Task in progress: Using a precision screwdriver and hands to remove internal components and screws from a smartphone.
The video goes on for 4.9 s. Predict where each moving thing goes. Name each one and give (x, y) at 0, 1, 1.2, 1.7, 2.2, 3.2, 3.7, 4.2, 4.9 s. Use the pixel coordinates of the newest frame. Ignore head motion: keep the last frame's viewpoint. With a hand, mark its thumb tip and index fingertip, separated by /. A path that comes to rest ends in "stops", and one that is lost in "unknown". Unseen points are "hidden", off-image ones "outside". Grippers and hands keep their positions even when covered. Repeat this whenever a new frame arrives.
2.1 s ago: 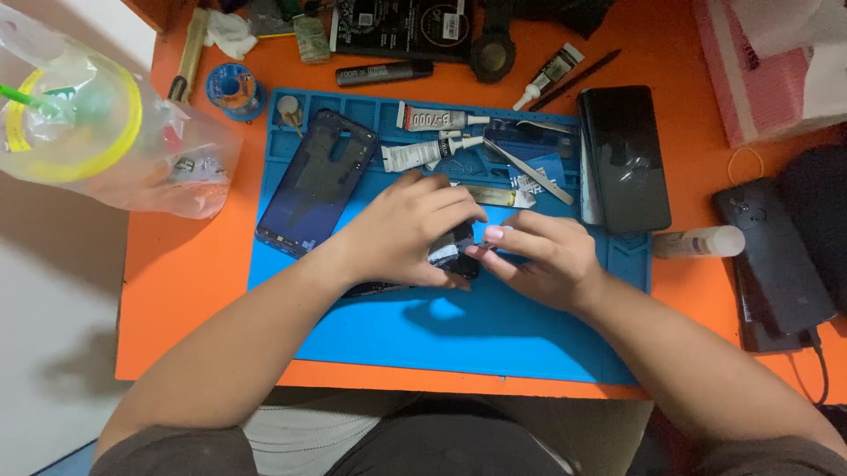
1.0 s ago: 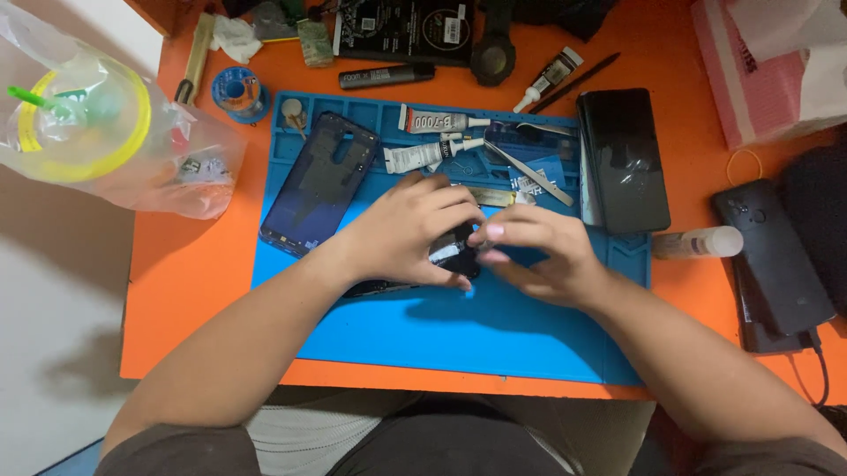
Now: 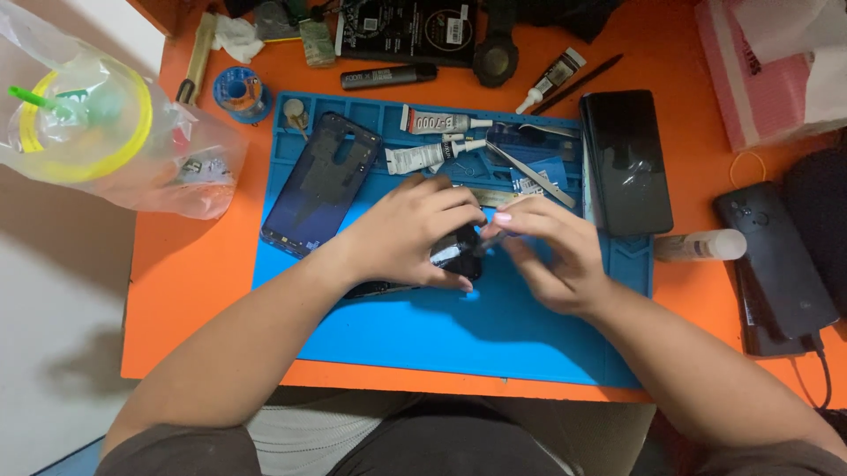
silver precision screwdriver with blue cap: (491, 238) (492, 238) (493, 239) (491, 241) (492, 240) (492, 240) (492, 241) (491, 242) (521, 208)
right hand: (498, 240)/(487, 221) (502, 236)/(490, 222) (508, 234)/(491, 224) (497, 246)/(495, 230) (501, 242)/(488, 228) (497, 242)/(491, 226) (498, 243)/(489, 232) (494, 248)/(489, 236) (503, 224)/(549, 161)

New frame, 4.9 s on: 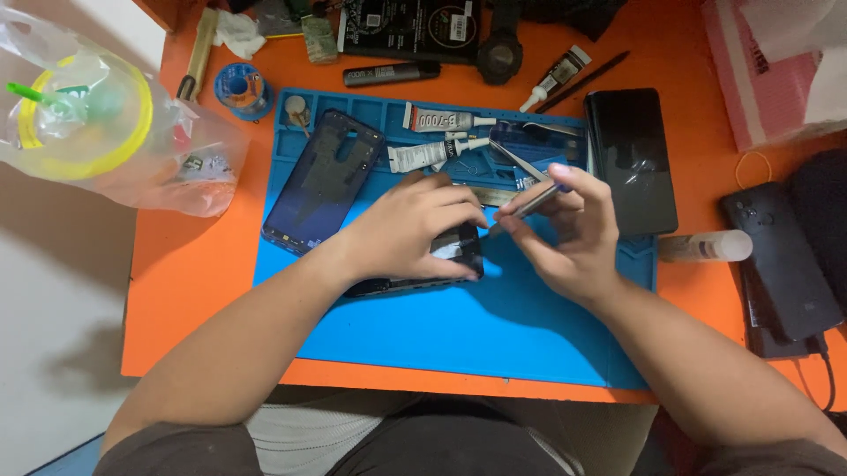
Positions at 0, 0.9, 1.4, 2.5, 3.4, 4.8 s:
silver precision screwdriver with blue cap: (525, 208) (521, 214) (500, 246) (498, 253) (486, 260) (489, 266)
left hand: (476, 281)/(479, 227) (489, 289)/(476, 228) (471, 299)/(478, 232) stops
right hand: (507, 223)/(554, 160) (500, 230)/(547, 169) (492, 267)/(500, 218) (485, 272)/(496, 230) (486, 264)/(471, 252) (492, 265)/(482, 257)

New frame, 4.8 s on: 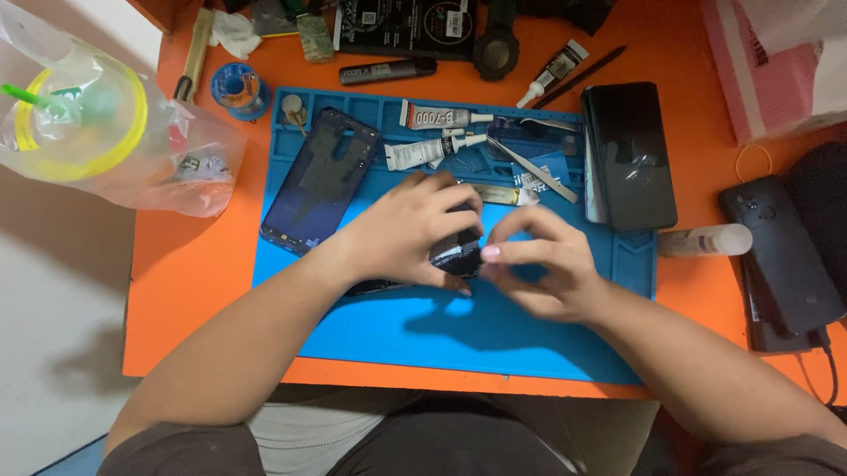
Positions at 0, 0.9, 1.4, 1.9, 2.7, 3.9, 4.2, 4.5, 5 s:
silver precision screwdriver with blue cap: (487, 262) (489, 259) (487, 261) (486, 254) (524, 205) (493, 251) (481, 270) (465, 276) (475, 265)
left hand: (467, 293)/(476, 230) (468, 294)/(477, 229) (468, 292)/(474, 231) (468, 291)/(474, 231) (477, 266)/(469, 235) (463, 286)/(475, 227) (462, 283)/(474, 226) (461, 281)/(474, 220) (466, 287)/(477, 222)
right hand: (491, 261)/(480, 253) (498, 256)/(484, 249) (494, 261)/(486, 255) (502, 247)/(477, 235) (510, 217)/(549, 146) (483, 266)/(488, 221) (478, 274)/(476, 255) (478, 275)/(460, 275) (483, 261)/(461, 253)

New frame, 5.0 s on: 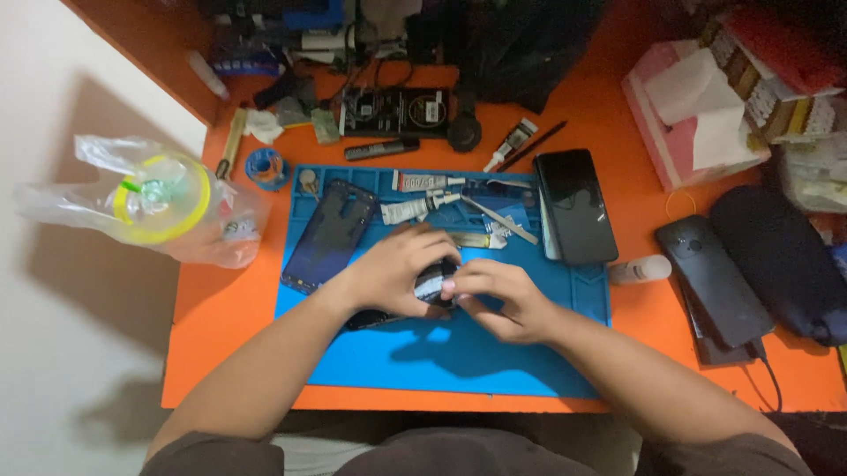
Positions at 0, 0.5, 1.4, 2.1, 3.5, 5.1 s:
silver precision screwdriver with blue cap: (451, 296) (452, 303) (454, 300) (456, 301) (458, 307) (477, 285)
left hand: (451, 318)/(456, 264) (452, 315)/(458, 265) (452, 315)/(457, 271) (454, 311)/(455, 272) (450, 321)/(459, 267) (456, 383)/(476, 377)
right hand: (458, 293)/(439, 287) (456, 305)/(445, 297) (467, 293)/(446, 293) (459, 306)/(446, 295) (461, 317)/(454, 304) (474, 284)/(471, 263)

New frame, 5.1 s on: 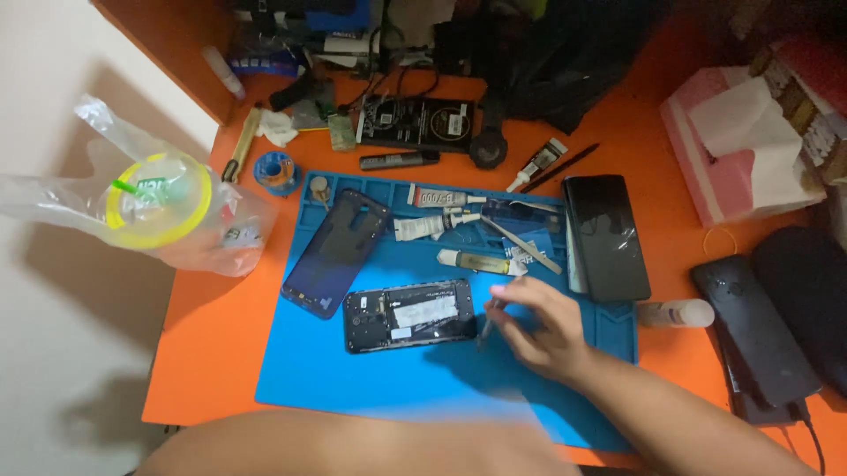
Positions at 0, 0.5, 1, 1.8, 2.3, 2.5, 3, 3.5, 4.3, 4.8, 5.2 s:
silver precision screwdriver with blue cap: (495, 312) (486, 321) (494, 307) (503, 296) (506, 290) (507, 288) (504, 288) (504, 281) (503, 309) stops
right hand: (492, 310)/(491, 287) (486, 308)/(479, 288) (497, 300)/(501, 278) (508, 287)/(528, 264) (513, 282)/(535, 260) (513, 279)/(534, 255) (514, 275)/(535, 253) (505, 276)/(523, 251) (467, 313)/(472, 277) (466, 324)/(470, 286) (453, 332)/(457, 319)

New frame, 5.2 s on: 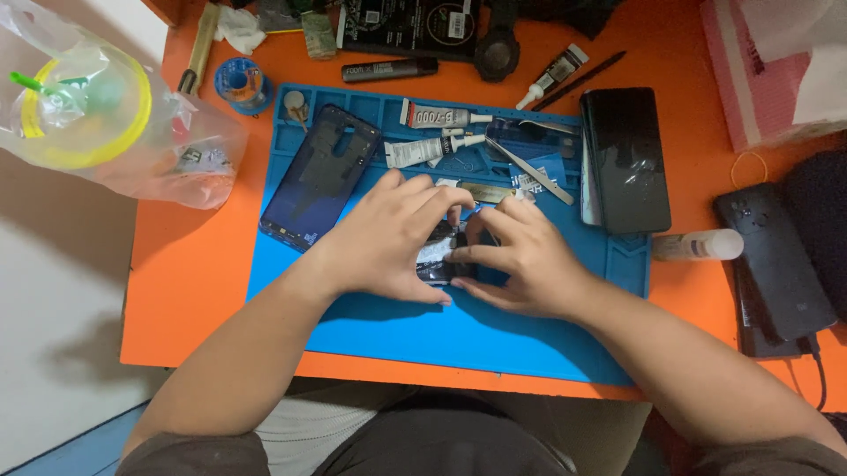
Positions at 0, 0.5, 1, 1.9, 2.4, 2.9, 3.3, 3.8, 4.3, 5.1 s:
opened black smartphone: (405, 254) (407, 253) (407, 252) (434, 236) (436, 238) (467, 135) (395, 140) (413, 237) (410, 261) (412, 267)
silver precision screwdriver with blue cap: (491, 231) (491, 231) (491, 231) (491, 231) (491, 231) (491, 231) (491, 231) (506, 253) (545, 227) (495, 232)
small black plastic phone component: (464, 253) (462, 248) (537, 201) hidden hidden (477, 199) stops
left hand: (445, 298)/(471, 201) (445, 301)/(480, 198) (446, 295)/(473, 194) (478, 228)/(447, 150) (459, 198)/(461, 160) (328, 133)/(426, 122) (411, 141)/(395, 109) (435, 279)/(439, 184) (426, 297)/(454, 224) (428, 302)/(451, 234)
right hand: (454, 271)/(458, 258) (454, 268)/(469, 265) (544, 206)/(540, 213) (493, 218)/(495, 200) (494, 211)/(492, 177) (538, 137)/(533, 125) (478, 245)/(494, 222) (527, 275)/(523, 260) (540, 244)/(592, 171) (505, 238)/(518, 186)

